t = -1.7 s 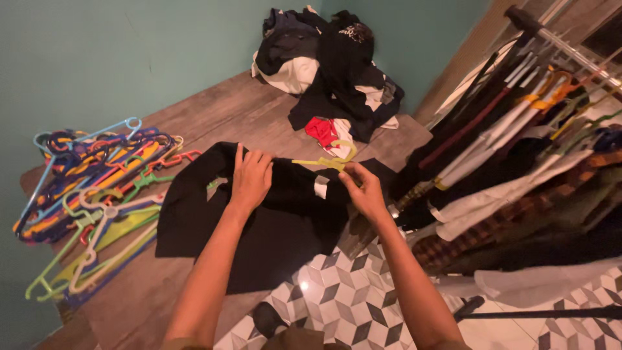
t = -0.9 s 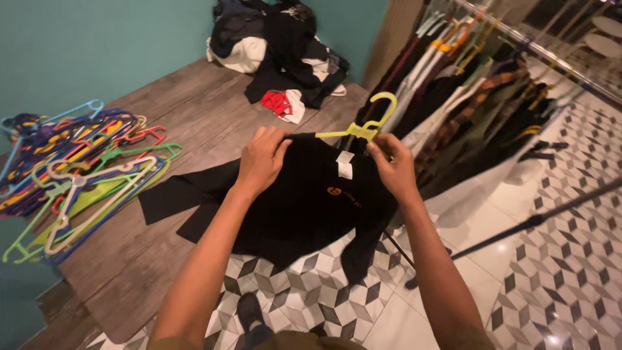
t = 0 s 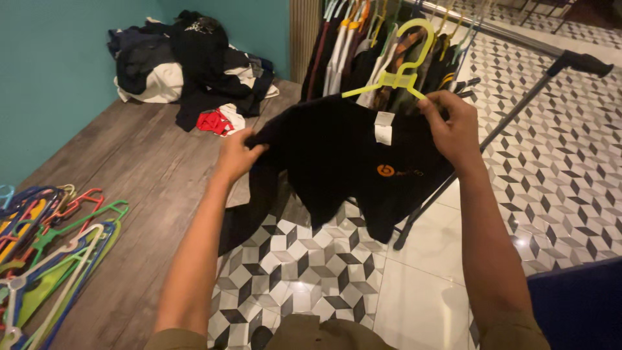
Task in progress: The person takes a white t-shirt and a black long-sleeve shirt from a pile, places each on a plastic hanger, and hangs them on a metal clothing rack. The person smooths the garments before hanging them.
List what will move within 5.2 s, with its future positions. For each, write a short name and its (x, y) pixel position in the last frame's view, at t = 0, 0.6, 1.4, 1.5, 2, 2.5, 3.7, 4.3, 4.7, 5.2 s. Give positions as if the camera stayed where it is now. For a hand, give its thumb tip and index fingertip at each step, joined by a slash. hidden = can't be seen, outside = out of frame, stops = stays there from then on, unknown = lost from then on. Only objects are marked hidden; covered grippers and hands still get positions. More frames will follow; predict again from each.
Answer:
black long-sleeve shirt: (345, 160) (386, 141) (367, 199) (363, 199) (358, 193) (352, 189) (348, 193) (344, 200) (354, 215) (332, 229)
yellow-green plastic hanger: (397, 81) (453, 42) (397, 131) (396, 131) (386, 130) (353, 123) (338, 128) (355, 140) (342, 149) (329, 163)
left hand: (266, 147)/(256, 139) (306, 195)/(300, 183) (313, 164)/(306, 160) (308, 165)/(299, 161) (311, 157)/(306, 135) (320, 140)/(315, 136) (305, 146)/(305, 141) (316, 151)/(314, 144) (330, 166)/(320, 163) (326, 195)/(327, 195)
right hand: (421, 102)/(425, 103) (477, 70)/(479, 72) (418, 150)/(416, 152) (417, 150)/(415, 153) (408, 147)/(406, 150) (418, 171)/(418, 165) (436, 179)/(430, 172) (399, 179)/(400, 168) (376, 189)/(377, 189) (347, 209)/(349, 207)

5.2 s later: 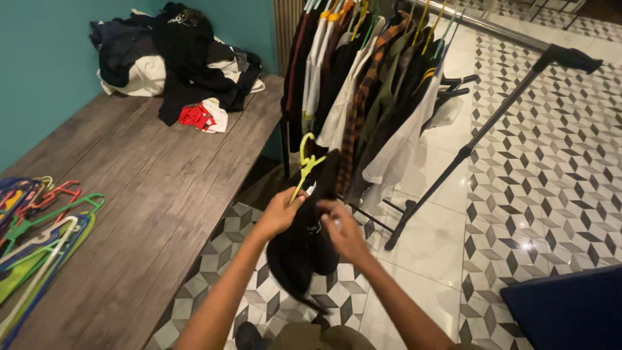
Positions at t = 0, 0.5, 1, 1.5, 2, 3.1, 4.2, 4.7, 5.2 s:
black long-sleeve shirt: (309, 233) (299, 226) (328, 212) (299, 192) (324, 217) (314, 206) (336, 205) (343, 228) (337, 257)
yellow-green plastic hanger: (308, 165) (309, 161) (343, 144) (348, 151) (348, 153) (343, 153) (378, 152) (365, 173) (377, 215)
left hand: (303, 198)/(306, 198) (277, 188)/(273, 182) (250, 179)/(245, 172) (224, 116)/(225, 117) (289, 162)/(284, 160) (285, 160)/(277, 160) (210, 188)/(216, 184) (296, 199)/(296, 191) (322, 249)/(324, 246)
right hand: (321, 214)/(325, 212) (339, 168)/(339, 169) (372, 161)/(370, 164) (372, 172)/(371, 168) (376, 172)/(374, 174) (381, 183)/(382, 178) (422, 176)/(422, 174) (410, 189)/(411, 187) (348, 239)/(351, 237)

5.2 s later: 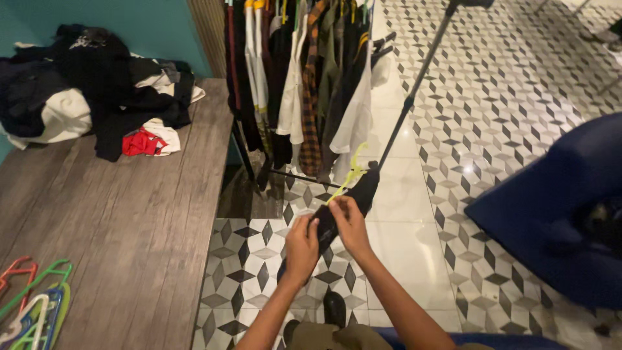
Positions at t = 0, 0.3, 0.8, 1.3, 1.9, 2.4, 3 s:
black long-sleeve shirt: (328, 224) (328, 229) (346, 215) (379, 178) (393, 126) (380, 73) (377, 68)
yellow-green plastic hanger: (352, 173) (351, 184) (376, 171) (397, 132) (401, 71) (393, 20) outside
left hand: (315, 221)/(314, 218) (330, 238)/(330, 230) (362, 241)/(358, 222) (398, 186)/(393, 166) (404, 131)/(398, 118) (391, 83)/(386, 71) (382, 59)/(380, 47)
right hand: (333, 204)/(334, 202) (333, 216)/(341, 212) (365, 205)/(369, 202) (387, 164)/(389, 161) (395, 108)/(395, 106) (387, 65)/(387, 59) (383, 39)/(384, 34)

